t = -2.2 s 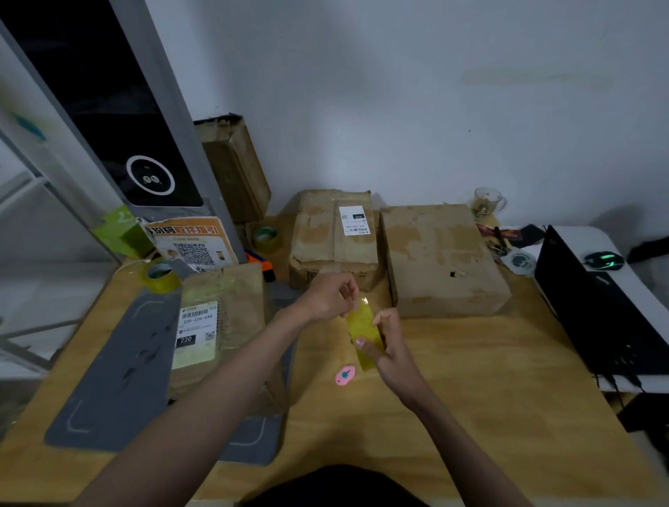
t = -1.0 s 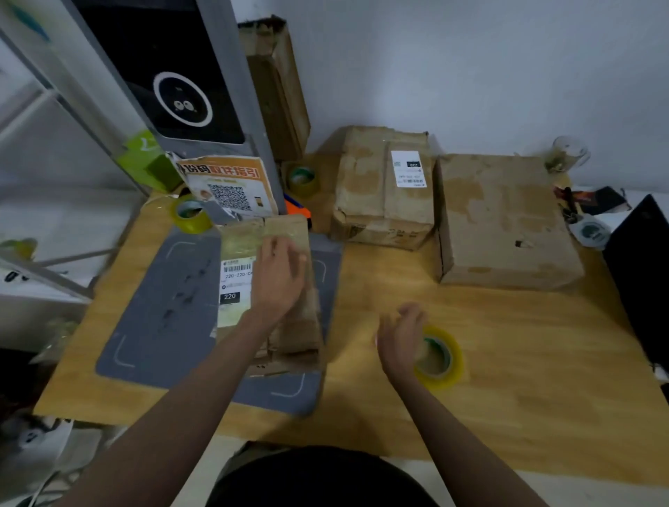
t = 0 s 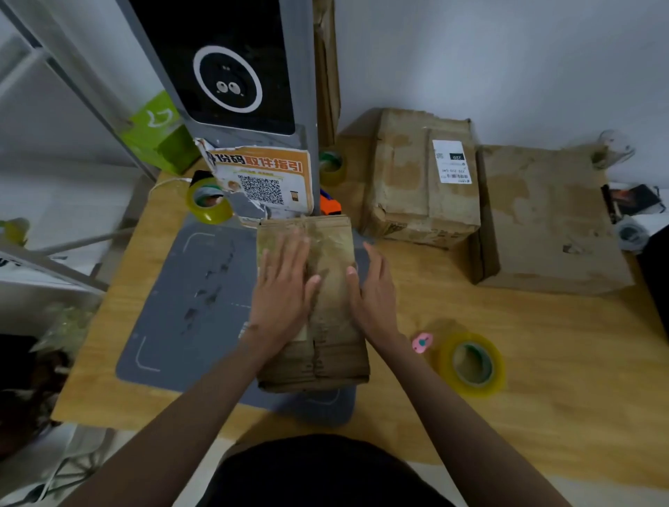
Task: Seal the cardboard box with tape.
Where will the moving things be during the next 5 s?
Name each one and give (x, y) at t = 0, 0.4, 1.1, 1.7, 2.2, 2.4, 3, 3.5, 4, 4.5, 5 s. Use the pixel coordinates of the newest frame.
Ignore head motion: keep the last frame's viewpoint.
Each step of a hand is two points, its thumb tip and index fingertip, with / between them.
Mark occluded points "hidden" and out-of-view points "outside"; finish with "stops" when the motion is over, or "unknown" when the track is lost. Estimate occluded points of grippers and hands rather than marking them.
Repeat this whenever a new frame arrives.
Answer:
narrow cardboard box with shipping label: (314, 301) (307, 299) (303, 294) (308, 294) (322, 309) (323, 312) (332, 306) (385, 309) (375, 312) (381, 321) (352, 315)
left hand: (315, 273)/(303, 238) (250, 259)/(242, 248) (277, 216)/(264, 202) (286, 224)/(281, 222) (302, 231)/(300, 229) (299, 227)/(299, 228) (299, 216)/(298, 206) (411, 215)/(400, 193) (335, 226)/(320, 211) (348, 291)/(334, 265) (326, 272)/(324, 281)
right hand: (354, 266)/(369, 244) (358, 267)/(363, 262) (321, 198)/(333, 176) (355, 203)/(363, 204) (381, 232)/(378, 226) (372, 253)/(380, 250) (362, 230)/(374, 220) (429, 247)/(435, 248) (432, 251)/(439, 256) (433, 256)/(436, 262) (422, 278)/(398, 286)

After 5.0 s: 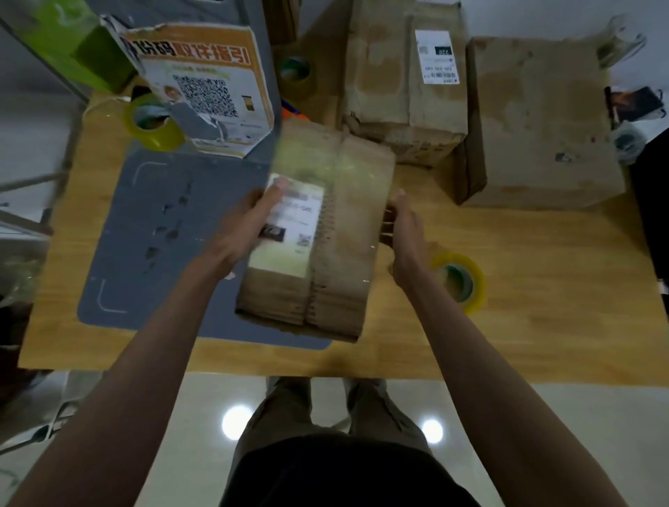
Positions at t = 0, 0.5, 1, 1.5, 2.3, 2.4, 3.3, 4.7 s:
narrow cardboard box with shipping label: (317, 230) (289, 237) (297, 227) (294, 233) (297, 246) (298, 245) (314, 244) (291, 234)
left hand: (286, 185)/(289, 201) (228, 209)/(246, 226) (249, 166)/(240, 165) (296, 169)/(252, 158) (243, 190)/(266, 199) (245, 191)/(265, 198) (280, 178)/(288, 198) (200, 195)/(249, 216)
right hand: (399, 191)/(374, 204) (303, 203)/(314, 173) (343, 196)/(363, 178) (296, 110)/(306, 86) (363, 122)/(356, 113) (332, 105)/(332, 92) (388, 199)/(385, 184) (342, 218)/(344, 214)

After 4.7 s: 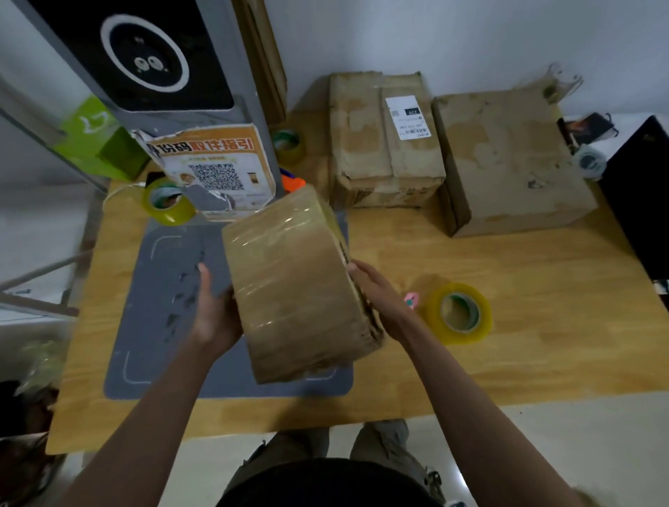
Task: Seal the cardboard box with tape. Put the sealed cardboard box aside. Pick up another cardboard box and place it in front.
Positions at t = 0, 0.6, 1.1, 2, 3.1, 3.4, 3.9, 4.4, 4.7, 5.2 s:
narrow cardboard box with shipping label: (300, 284) (318, 260) (375, 228) (578, 302) stops
wide stained cardboard box with a hole: (510, 160) (510, 160) (510, 160) (510, 160) (511, 156) (513, 154) (516, 146) (597, 84) (654, 19) (512, 127)
left hand: (220, 263)/(263, 275) (250, 244)/(283, 260) (355, 215)/(356, 213) (594, 313)/(563, 286) (484, 183)/(458, 202) (490, 173)/(462, 198) (497, 176)/(471, 190) (542, 151)/(538, 161) (563, 120)/(557, 132) (499, 227)/(499, 227)
right hand: (347, 266)/(348, 262) (334, 258)/(348, 229) (407, 225)/(404, 226) (629, 281)/(629, 300) (559, 171)/(567, 184) (561, 160)/(551, 183) (568, 153)/(561, 157) (663, 40)/(665, 37) outside outside/(668, 33)

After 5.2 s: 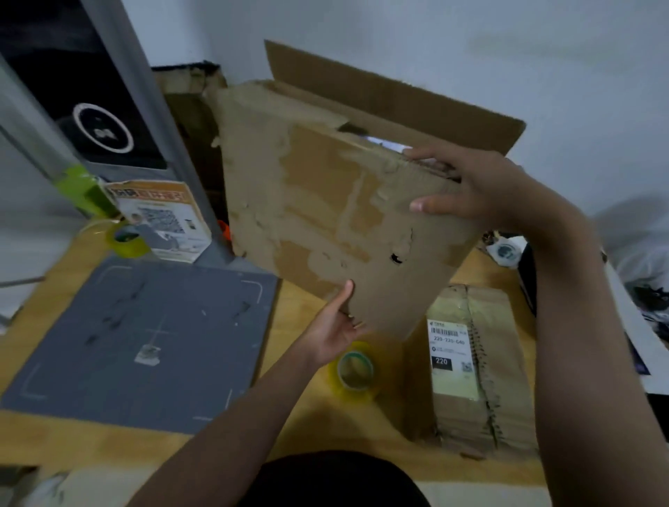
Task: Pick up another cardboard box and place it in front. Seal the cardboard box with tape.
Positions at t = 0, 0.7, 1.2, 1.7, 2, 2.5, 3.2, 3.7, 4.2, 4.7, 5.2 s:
wide stained cardboard box with a hole: (350, 204) (284, 260) (311, 261) (305, 263) (302, 264) (302, 262) stops
large yellowish tape roll: (355, 371) (355, 371) (355, 371) (355, 371) (355, 371) (354, 372) (337, 364) (314, 366) (307, 369) (295, 355) (279, 360)
left hand: (354, 283)/(368, 286) (328, 291)/(340, 301) (315, 256)/(310, 247) (273, 273)/(266, 226) (278, 274)/(276, 216) (293, 267)/(289, 216) (295, 311)/(315, 305) (296, 334)/(305, 330) (293, 325)/(284, 336) (291, 315)/(288, 323) (275, 319)/(275, 301)
right hand: (411, 203)/(404, 153) (327, 259)/(308, 213) (361, 260)/(367, 213) (373, 256)/(387, 230) (374, 273)/(400, 245) (349, 346)/(346, 335) (355, 355)/(356, 332) (333, 354)/(330, 337) (318, 351)/(313, 337) (314, 336)/(319, 328) (263, 343)/(269, 347)

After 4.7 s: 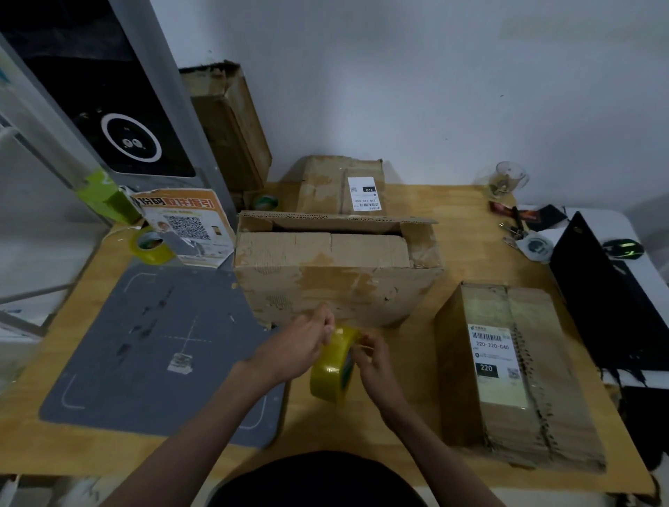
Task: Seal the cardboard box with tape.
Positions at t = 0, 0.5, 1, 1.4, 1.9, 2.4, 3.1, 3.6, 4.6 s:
large yellowish tape roll: (334, 364) (320, 370) (309, 409) (307, 428) (291, 422) (307, 412) (305, 422) (307, 422) (304, 415)
small pink cutter: (347, 360) (347, 360) (347, 360) (347, 360) (349, 347) (350, 328) (310, 373) (324, 374) (361, 383)
left hand: (331, 324)/(329, 333) (313, 328)/(313, 310) (299, 344)/(299, 348) (306, 343)/(299, 349) (306, 342)/(296, 345) (317, 337)/(313, 336) (321, 338)/(313, 342) (328, 340)/(320, 344) (321, 350)/(313, 337)
right hand: (352, 344)/(356, 335) (306, 355)/(309, 358) (292, 377)/(307, 394) (324, 361)/(316, 410) (343, 363)/(354, 348) (351, 333)/(343, 320) (303, 369)/(312, 368) (318, 374)/(324, 373) (364, 379)/(369, 371)

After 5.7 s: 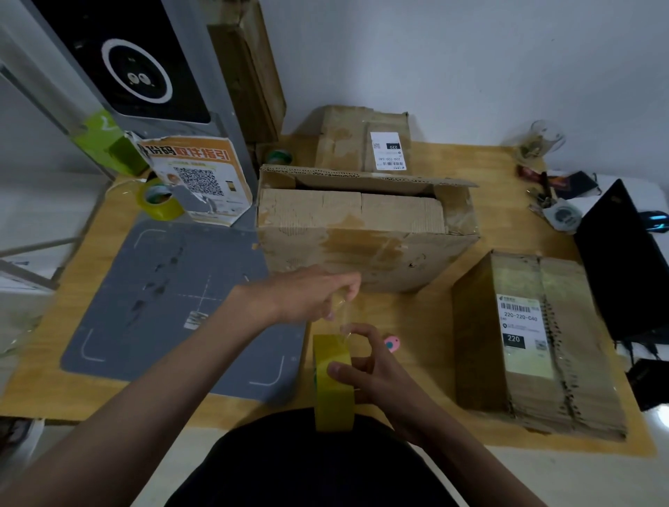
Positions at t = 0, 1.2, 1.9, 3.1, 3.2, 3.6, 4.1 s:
large yellowish tape roll: (333, 383) (363, 384) (375, 385) stops
left hand: (329, 303)/(346, 298) (365, 358)/(358, 341) (378, 348)/(366, 345) (376, 345)/(364, 347) (375, 344)/(364, 346) (374, 342)/(366, 353) (382, 345)/(363, 347)
right hand: (328, 368)/(339, 334) (359, 376)/(373, 342) (375, 372)/(387, 344) (374, 379)/(387, 348) stops

